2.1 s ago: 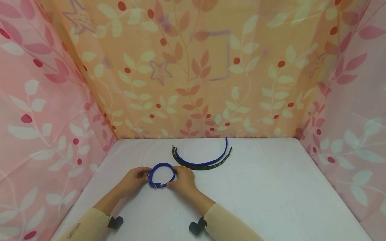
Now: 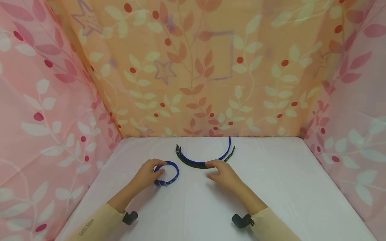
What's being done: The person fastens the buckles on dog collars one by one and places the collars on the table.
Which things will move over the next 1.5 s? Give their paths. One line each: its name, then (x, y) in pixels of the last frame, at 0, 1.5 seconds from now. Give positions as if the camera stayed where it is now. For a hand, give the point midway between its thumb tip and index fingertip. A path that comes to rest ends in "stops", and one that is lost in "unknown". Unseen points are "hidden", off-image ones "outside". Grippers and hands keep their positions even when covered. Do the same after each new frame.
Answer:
left hand: (165, 168) (171, 155)
right hand: (206, 171) (239, 155)

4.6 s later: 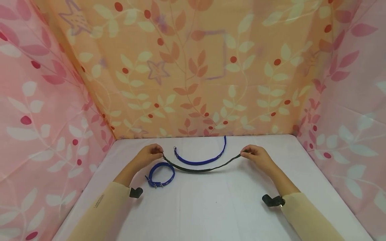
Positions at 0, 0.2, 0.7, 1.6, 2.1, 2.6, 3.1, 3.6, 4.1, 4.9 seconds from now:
dark green dog collar: (200, 171) (199, 168) (198, 164) (201, 174) (203, 187) (206, 182) (209, 189) (210, 199) (209, 195) (199, 186)
left hand: (161, 154) (159, 153) (154, 150) (154, 156) (161, 156) (173, 162) (186, 170) (196, 178) (199, 180) (187, 172)
right hand: (241, 154) (240, 153) (243, 152) (249, 151) (243, 154) (233, 159) (223, 167) (213, 177) (207, 184) (210, 181)

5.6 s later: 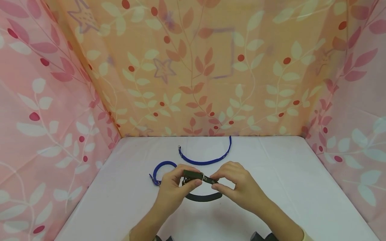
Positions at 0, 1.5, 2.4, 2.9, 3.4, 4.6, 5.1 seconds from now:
dark green dog collar: (203, 188) (207, 188) (207, 188) (212, 191) (215, 189) (201, 188) (200, 189)
left hand: (200, 179) (200, 178) (200, 178) (205, 180) (210, 184) (201, 176) (200, 177)
right hand: (211, 186) (206, 183) (207, 182) (211, 181) (217, 177) (218, 173) (218, 178)

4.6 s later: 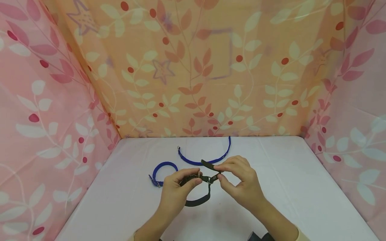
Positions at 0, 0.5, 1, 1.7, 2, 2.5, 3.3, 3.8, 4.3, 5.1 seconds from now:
dark green dog collar: (200, 188) (199, 189) (199, 190) (203, 189) (206, 190) (206, 189) (208, 186) stops
left hand: (200, 176) (199, 177) (201, 179) (204, 183) (204, 183) (202, 182) (193, 174) (198, 175) (203, 181) (204, 180)
right hand: (217, 173) (217, 178) (213, 181) (212, 180) (210, 182) (208, 184) (211, 181) stops

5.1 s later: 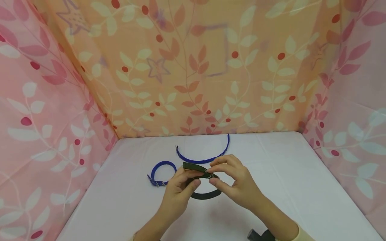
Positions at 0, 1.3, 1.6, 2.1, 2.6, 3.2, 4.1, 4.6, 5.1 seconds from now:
dark green dog collar: (204, 183) (202, 185) (202, 187) (200, 187) (199, 188) (200, 189) (201, 186) (200, 181) (204, 179)
left hand: (202, 180) (198, 177) (201, 181) (201, 180) (199, 181) (201, 182) (201, 182) (194, 177) (191, 176)
right hand: (209, 177) (207, 179) (206, 180) (208, 177) (210, 182) (213, 184) (208, 183) (212, 182) (215, 178)

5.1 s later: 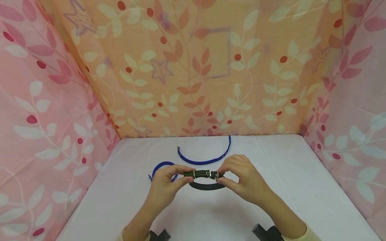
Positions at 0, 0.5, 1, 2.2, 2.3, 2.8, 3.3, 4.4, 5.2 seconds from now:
dark green dog collar: (206, 179) (206, 178) (208, 174) (210, 170) (209, 170) (207, 168) (205, 165) (205, 172) (206, 178)
left hand: (193, 176) (193, 176) (194, 170) (193, 173) (193, 172) (192, 170) (191, 167) (194, 172) (196, 179)
right hand: (217, 179) (219, 178) (222, 177) (222, 174) (221, 167) (222, 164) (219, 164) (214, 172) (215, 179)

